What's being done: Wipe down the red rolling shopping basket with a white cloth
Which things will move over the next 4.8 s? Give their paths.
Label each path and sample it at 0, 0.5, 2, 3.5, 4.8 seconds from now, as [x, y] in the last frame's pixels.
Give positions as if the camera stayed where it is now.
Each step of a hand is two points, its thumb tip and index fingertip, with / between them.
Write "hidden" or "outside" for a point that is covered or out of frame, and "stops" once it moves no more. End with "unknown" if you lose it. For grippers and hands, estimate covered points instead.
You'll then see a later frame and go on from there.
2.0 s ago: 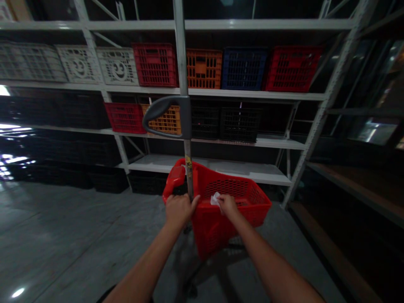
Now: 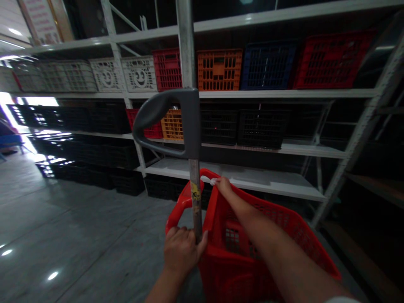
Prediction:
red rolling shopping basket: [249, 247] [255, 253] [259, 243] [252, 232] [257, 242]
white cloth: [214, 182] [209, 214] [215, 219] [308, 243] hidden
left hand: [205, 231]/[194, 240] [207, 225]/[196, 231] [203, 208]/[192, 212] [203, 204]/[192, 209] unknown
right hand: [211, 181]/[212, 179] [209, 216]/[206, 216] [216, 230]/[211, 223] [312, 254]/[301, 245] [251, 197]/[253, 199]

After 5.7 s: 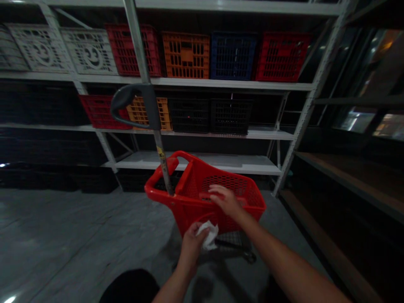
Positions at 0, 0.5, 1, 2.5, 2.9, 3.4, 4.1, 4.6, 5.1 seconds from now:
white cloth: [209, 234] [218, 236] [203, 230] [179, 196] [172, 201] [184, 196] [209, 202] [195, 200] [250, 209]
left hand: [211, 231]/[207, 230] [212, 239]/[208, 241] [194, 225]/[199, 220] [174, 187]/[168, 191] [173, 187]/[168, 191] [172, 185]/[166, 189] [168, 184]/[162, 188] [166, 183]/[160, 186] [162, 178]/[156, 178]
right hand: [212, 197]/[209, 195] [224, 217]/[223, 224] [221, 223]/[221, 213] [185, 199]/[178, 196] [180, 201]/[173, 198] [189, 197]/[183, 196] [214, 203]/[209, 203] [203, 203]/[196, 200] [254, 212]/[247, 208]

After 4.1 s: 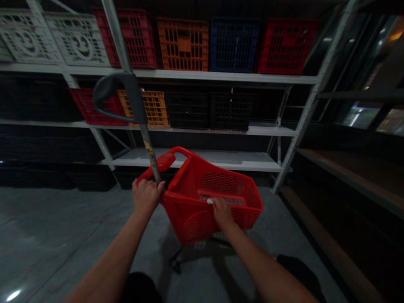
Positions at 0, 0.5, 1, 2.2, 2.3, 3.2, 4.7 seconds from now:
red rolling shopping basket: [205, 198] [205, 195] [202, 196] [188, 191] [188, 191] [186, 199] [195, 201]
white cloth: [210, 201] [195, 199] [252, 207] [222, 216] [228, 208] [231, 205] [242, 204]
left hand: [165, 183]/[159, 187] [164, 182]/[158, 185] [159, 177]/[153, 177] [214, 204]/[211, 210] [215, 205]/[211, 211] [208, 216]/[206, 223] [203, 220]/[199, 228]
right hand: [215, 203]/[210, 202] [203, 202]/[196, 199] [256, 211]/[249, 206] [227, 219]/[221, 216] [232, 212]/[226, 210] [234, 206]/[228, 204] [243, 205]/[241, 204]

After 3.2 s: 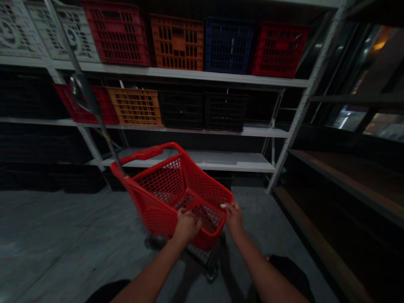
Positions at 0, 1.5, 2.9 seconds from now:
red rolling shopping basket: [178, 200] [187, 202] [185, 202]
white cloth: [224, 206] [235, 205] [210, 199]
left hand: [200, 218]/[199, 226] [195, 222]/[191, 230] [207, 227]/[202, 233]
right hand: [227, 207]/[222, 205] [237, 206]/[234, 205] [213, 199]/[210, 200]

